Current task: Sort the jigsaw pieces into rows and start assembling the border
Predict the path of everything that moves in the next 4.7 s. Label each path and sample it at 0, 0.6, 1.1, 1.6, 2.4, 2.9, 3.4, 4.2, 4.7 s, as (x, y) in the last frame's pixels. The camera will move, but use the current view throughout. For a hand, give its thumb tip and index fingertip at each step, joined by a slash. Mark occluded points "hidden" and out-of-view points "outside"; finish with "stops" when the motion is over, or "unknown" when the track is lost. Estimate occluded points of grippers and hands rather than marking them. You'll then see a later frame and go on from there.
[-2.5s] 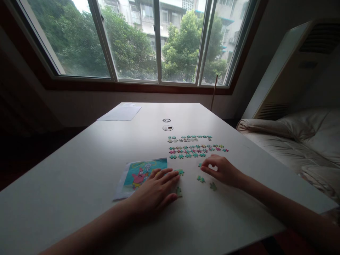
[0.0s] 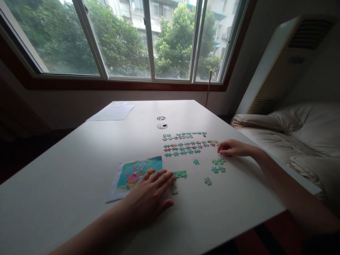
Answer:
right hand: (220, 154)/(219, 156) (220, 155)/(219, 155) (219, 154)/(219, 155) (220, 156)/(220, 156) (223, 165)/(219, 160) (215, 163)/(214, 159) (212, 161)/(211, 159) (215, 164)/(212, 159) (215, 165)/(212, 160)

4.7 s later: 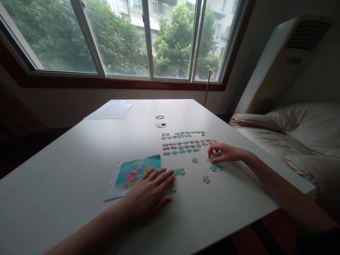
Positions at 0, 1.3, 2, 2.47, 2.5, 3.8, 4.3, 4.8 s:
green jigsaw edge piece: (210, 160) (187, 170) (186, 170) (186, 167) stops
teal jigsaw piece: (194, 160) hidden hidden (194, 160) (194, 160) (204, 157) stops
right hand: (213, 164)/(210, 158) (190, 170)/(189, 169) (189, 170)/(188, 171) (197, 158)/(196, 158) (197, 158)/(196, 158) (224, 155)/(222, 154) (221, 162)/(216, 157) (219, 162)/(216, 157)

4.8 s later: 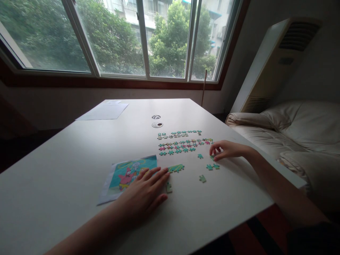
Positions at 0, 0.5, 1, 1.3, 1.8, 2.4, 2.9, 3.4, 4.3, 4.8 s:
light green jigsaw edge piece: (213, 157) (213, 157) (213, 157) (210, 155) (194, 162) (193, 164) (193, 164) (194, 164) (186, 166) (185, 166)
right hand: (215, 161)/(212, 156) (220, 158)/(218, 155) (220, 161)/(217, 156) (210, 158)/(212, 155) (194, 162)/(197, 161) (197, 167)/(199, 166) (197, 166)/(190, 164) (196, 168)/(195, 162) (188, 170)/(186, 164) (187, 168)/(186, 166)

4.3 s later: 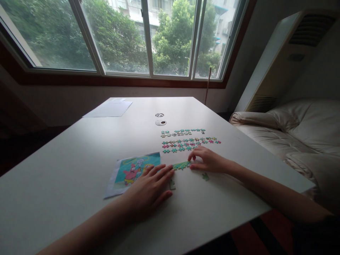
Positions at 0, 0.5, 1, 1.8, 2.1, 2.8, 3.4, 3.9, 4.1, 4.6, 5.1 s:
green-teal jigsaw edge piece: (219, 165) (219, 165) (219, 165) (219, 165) (213, 157) (200, 163) (200, 164) (194, 162) stops
right hand: (191, 168)/(190, 162) (190, 166)/(189, 164) (210, 156)/(208, 156) (223, 169)/(220, 165) (215, 161)/(212, 159) (200, 156)/(202, 158) (203, 168)/(201, 163) (196, 165)/(196, 161) (195, 165)/(194, 161) (195, 164)/(193, 165) (210, 151)/(208, 152)

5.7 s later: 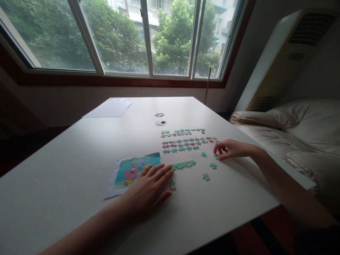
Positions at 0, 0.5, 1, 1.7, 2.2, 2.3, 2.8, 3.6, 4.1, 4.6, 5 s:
green jigsaw edge piece: (217, 157) (217, 157) (217, 157) (218, 158) (200, 158) (198, 161) stops
right hand: (219, 160)/(216, 155) (218, 156)/(219, 154) (217, 155)/(221, 156) (220, 162)/(218, 157) (201, 158)/(200, 156) (198, 161)/(198, 159) (197, 161)/(195, 160) (211, 159)/(209, 158) (215, 168)/(213, 163) (216, 167)/(212, 163) (213, 168)/(210, 163)

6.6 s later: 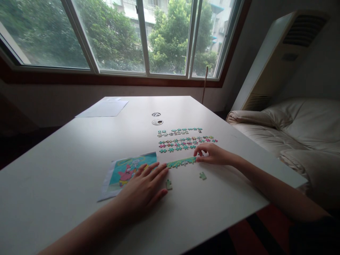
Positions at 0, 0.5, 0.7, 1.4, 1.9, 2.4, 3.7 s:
right hand: (197, 161)/(195, 158) (199, 157)/(197, 158) (203, 152)/(200, 153) (204, 158)/(201, 157) (203, 159)/(201, 158) (204, 155)/(202, 155) (160, 131)/(160, 130)

